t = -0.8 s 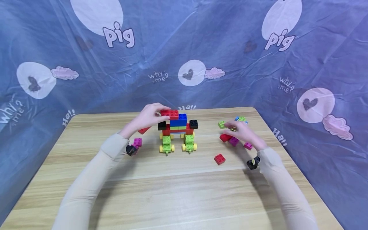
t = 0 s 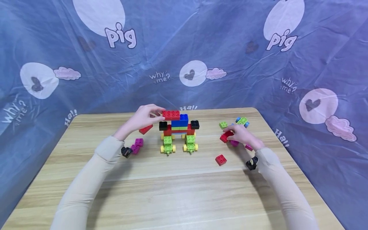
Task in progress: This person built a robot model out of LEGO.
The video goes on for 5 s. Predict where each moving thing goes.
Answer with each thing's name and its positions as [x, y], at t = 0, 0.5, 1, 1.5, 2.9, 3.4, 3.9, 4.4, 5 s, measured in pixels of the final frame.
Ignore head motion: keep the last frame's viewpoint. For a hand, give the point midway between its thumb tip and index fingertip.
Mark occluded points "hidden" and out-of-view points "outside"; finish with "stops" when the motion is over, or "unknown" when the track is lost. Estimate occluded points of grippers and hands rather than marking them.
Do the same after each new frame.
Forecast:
red 2x4 brick: [227, 137] [222, 136] [222, 135] [220, 129] [195, 111] [189, 113] stops
right hand: [230, 135] [225, 136] [225, 137] [223, 130] [196, 112] [190, 114] [187, 114] stops

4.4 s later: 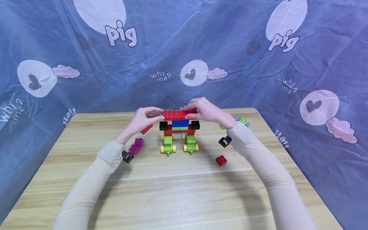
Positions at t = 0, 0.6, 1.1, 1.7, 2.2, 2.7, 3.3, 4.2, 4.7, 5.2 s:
left hand: [166, 115] [167, 115] [166, 115] [167, 115] [167, 115] [167, 115] [167, 115] [153, 116] [144, 123] [147, 127]
right hand: [187, 115] [187, 115] [187, 115] [191, 114] [191, 115] [199, 114] stops

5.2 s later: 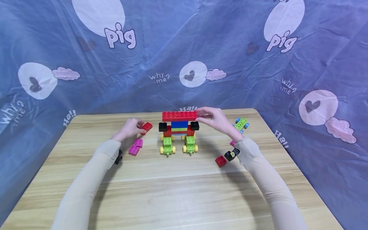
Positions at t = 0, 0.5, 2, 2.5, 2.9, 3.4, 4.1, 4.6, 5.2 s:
red 2x4 brick: [145, 128] [144, 129] [155, 105] [168, 103] [176, 108] [179, 111] stops
left hand: [147, 128] [145, 131] [153, 103] [166, 102] [175, 106] [178, 109] stops

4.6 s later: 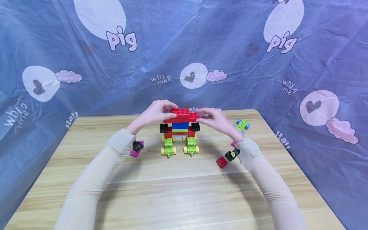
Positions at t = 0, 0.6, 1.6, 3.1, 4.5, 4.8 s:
right hand: [200, 117] [197, 114] [191, 113] stops

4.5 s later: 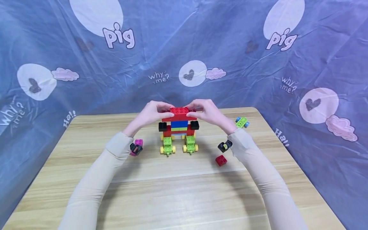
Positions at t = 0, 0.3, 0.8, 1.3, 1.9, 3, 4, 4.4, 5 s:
magenta 2x2 brick: [133, 153] [133, 153] [133, 153] [133, 153] [133, 153] [133, 153] [132, 151] [132, 152] [135, 129]
left hand: [177, 111] [176, 111] [176, 111] [176, 111] [168, 111] [136, 136] [133, 152] [132, 153] [136, 130]

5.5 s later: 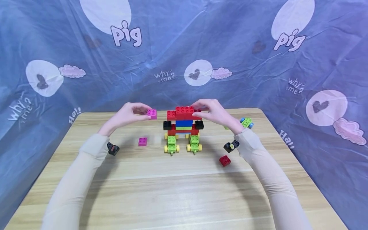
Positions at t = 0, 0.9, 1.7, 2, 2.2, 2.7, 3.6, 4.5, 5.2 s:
magenta 2x2 brick: [152, 114] [164, 110] stops
left hand: [153, 114] [165, 111] [167, 112] stops

